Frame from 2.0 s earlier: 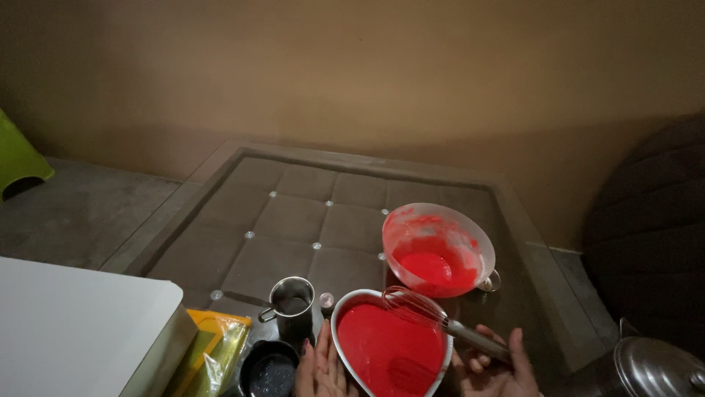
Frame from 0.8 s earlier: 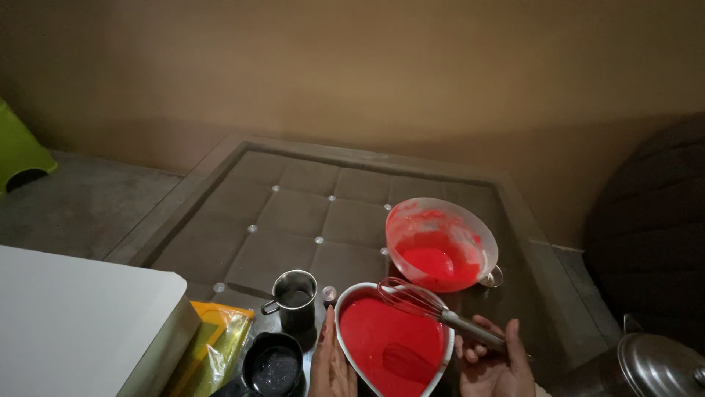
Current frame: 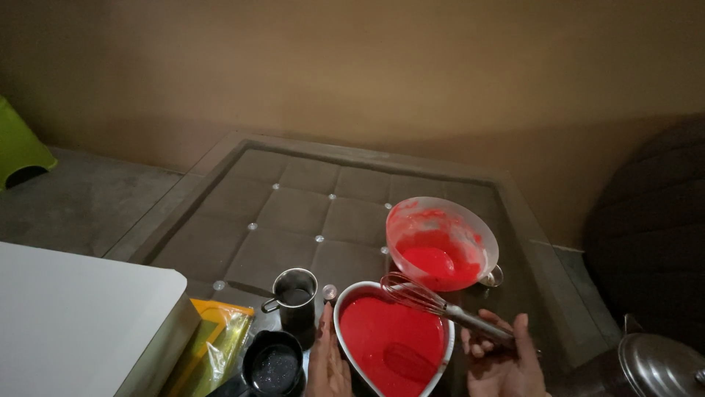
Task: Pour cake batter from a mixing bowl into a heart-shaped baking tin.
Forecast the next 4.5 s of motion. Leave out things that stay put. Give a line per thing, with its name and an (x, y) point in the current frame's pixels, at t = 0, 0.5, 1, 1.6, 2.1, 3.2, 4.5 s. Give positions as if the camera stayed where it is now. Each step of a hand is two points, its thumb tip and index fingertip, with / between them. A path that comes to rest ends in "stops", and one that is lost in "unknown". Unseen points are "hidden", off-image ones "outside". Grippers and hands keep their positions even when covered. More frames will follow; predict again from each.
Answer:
metal whisk: (452, 312) (451, 312) (455, 313) (466, 311) (469, 313) (454, 308) (439, 304)
left hand: (319, 322)/(330, 309) (314, 327)/(329, 313) (312, 325)/(330, 315) (309, 322)/(329, 317) (310, 319)/(332, 317) (317, 321)/(318, 307) (378, 344)/(376, 320)
right hand: (527, 315)/(483, 317) (524, 314)/(482, 316) (527, 316)/(485, 318) (541, 319)/(495, 316) (541, 323)/(496, 320) (531, 310)/(487, 315) (503, 308)/(464, 306)

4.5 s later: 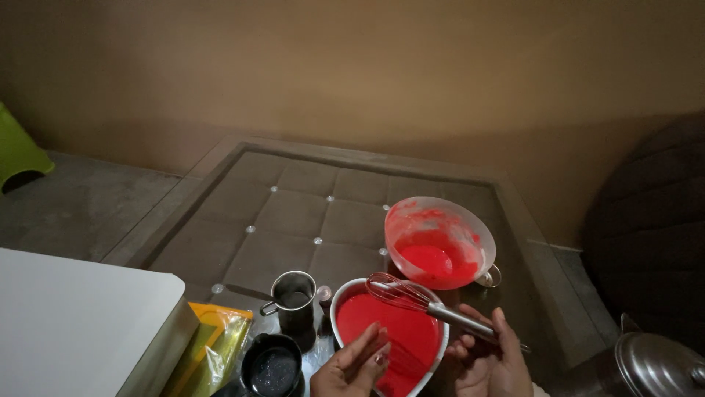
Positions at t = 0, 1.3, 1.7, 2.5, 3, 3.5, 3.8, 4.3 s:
translucent plastic mixing bowl: (438, 243) (438, 243) (438, 243) (443, 246) (449, 246) (462, 235) (458, 228) (387, 294)
metal whisk: (437, 310) (512, 261) (494, 278) (468, 260) (468, 260) (480, 248) (482, 239) (420, 299)
left hand: (376, 350)/(374, 326) (326, 321)/(330, 298) (334, 309)/(353, 312) (335, 319)/(342, 306) (340, 318)/(347, 306) (346, 317)/(351, 306) (355, 319)/(348, 303) (357, 310)/(332, 297)
right hand: (502, 314)/(463, 311) (565, 266)/(540, 263) (516, 264)/(505, 271) (471, 268)/(480, 263) (481, 271)/(482, 270) (504, 259)/(498, 257) (502, 259)/(502, 247) (449, 309)/(452, 302)

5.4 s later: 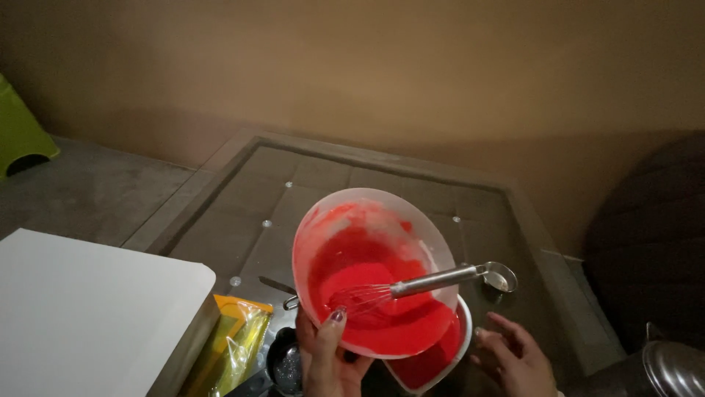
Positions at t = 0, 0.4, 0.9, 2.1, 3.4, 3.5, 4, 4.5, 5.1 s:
heart-shaped baking tin: (432, 360) (425, 350) (428, 349) (467, 281) stops
metal whisk: (403, 289) (391, 284) (391, 286) (401, 292) (394, 291) stops
red paper cupcake cup: hidden (539, 390) (539, 390) (539, 390) (460, 369) (457, 369) (448, 366) (446, 362) (443, 351)
red paper cupcake cup: hidden hidden hidden hidden hidden hidden (442, 377) (427, 371) (425, 362)
left hand: (334, 304)/(315, 281) (327, 301)/(309, 283) (330, 309)/(311, 280) (344, 311)/(316, 287) (341, 301)/(308, 291) (339, 303)/(308, 291) (341, 302)/(308, 292) (339, 312)/(305, 292) (339, 302)/(302, 295)
right hand: (488, 330)/(495, 319) (454, 351)/(454, 335) (455, 349)/(473, 338) (456, 331)/(476, 309) (470, 349)/(465, 309) (464, 349)/(460, 310) (465, 346)/(467, 308) (464, 347)/(464, 313) (462, 339)/(469, 304)

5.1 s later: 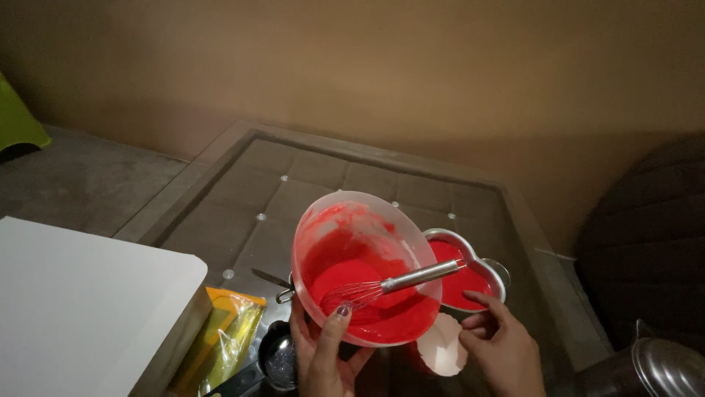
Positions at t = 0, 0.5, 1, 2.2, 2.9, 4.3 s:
translucent plastic mixing bowl: (367, 269) (366, 269) (364, 268) (366, 268) (360, 266) (392, 286)
metal whisk: (391, 285) (390, 284) (388, 283) (392, 285) (389, 293) (455, 296)
red paper cupcake cup: (442, 344) (434, 351) (449, 340) (510, 350) (490, 354) (490, 354)
red paper cupcake cup: (423, 355) (412, 358) (431, 366) (432, 361) (408, 358) (407, 356)
left hand: (340, 294)/(301, 286) (341, 306)/(302, 286) (339, 309)/(299, 282) (345, 322)/(300, 274) (343, 333)/(292, 274) (343, 345)/(318, 282)
right hand: (461, 332)/(469, 299) (453, 334)/(463, 302) (472, 327)/(475, 292) (460, 345)/(464, 329) (423, 360)/(427, 337) (484, 301)/(466, 289)

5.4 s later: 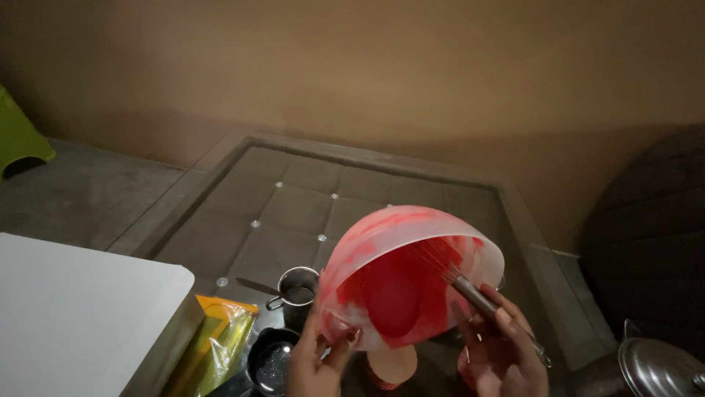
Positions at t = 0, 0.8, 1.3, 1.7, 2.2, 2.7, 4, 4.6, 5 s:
translucent plastic mixing bowl: (408, 276) (417, 266) (423, 264) (427, 261) (429, 261) (433, 262) (436, 260) stops
metal whisk: (469, 291) (485, 293) (489, 293) (496, 296) (500, 299) (504, 303) stops
left hand: (351, 339)/(321, 283) (355, 326)/(329, 273) (345, 327)/(331, 272) (342, 315)/(334, 271) (342, 315)/(335, 272) (336, 314)/(333, 270) (341, 316)/(337, 275) (339, 315)/(337, 275) (333, 307)/(338, 277)
right hand: (505, 311)/(487, 290) (525, 313)/(502, 287) (535, 317)/(509, 288) (539, 319)/(514, 287) (543, 320)/(515, 288) (547, 325)/(516, 293) (553, 324)/(522, 291) stops

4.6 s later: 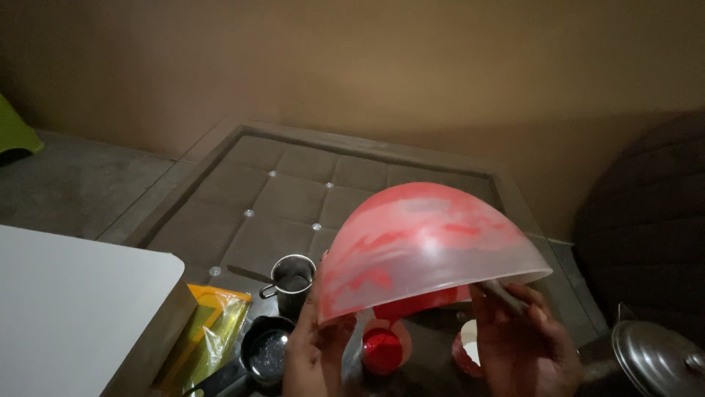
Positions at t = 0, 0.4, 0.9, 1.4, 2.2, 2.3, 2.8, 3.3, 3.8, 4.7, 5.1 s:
translucent plastic mixing bowl: (427, 247) (430, 245) (434, 248) (434, 248) (408, 262) (407, 263) (401, 266) (401, 264) (369, 252) (356, 251) (358, 256)
metal whisk: (502, 296) (502, 292) (498, 298) (498, 297) (469, 281) (467, 282) (462, 282) (465, 279) (456, 279) (470, 307) (471, 318)
left hand: (329, 304)/(327, 263) (322, 295)/(328, 265) (320, 303)/(324, 265) (333, 314)/(326, 269) (352, 329)/(333, 276) (349, 331)/(331, 277) (345, 324)/(324, 286) (343, 323)/(321, 289) (335, 325)/(300, 286) (336, 317)/(295, 284) (332, 320)/(292, 282)
right hand: (544, 312)/(513, 281) (547, 310)/(517, 281) (544, 316)/(513, 293) (545, 314)/(514, 288) (506, 291)/(483, 275) (506, 292)/(484, 275) (496, 293)/(476, 277) (499, 290)/(478, 275) (499, 292)/(474, 275) (513, 292)/(490, 301) (510, 298)/(488, 306)

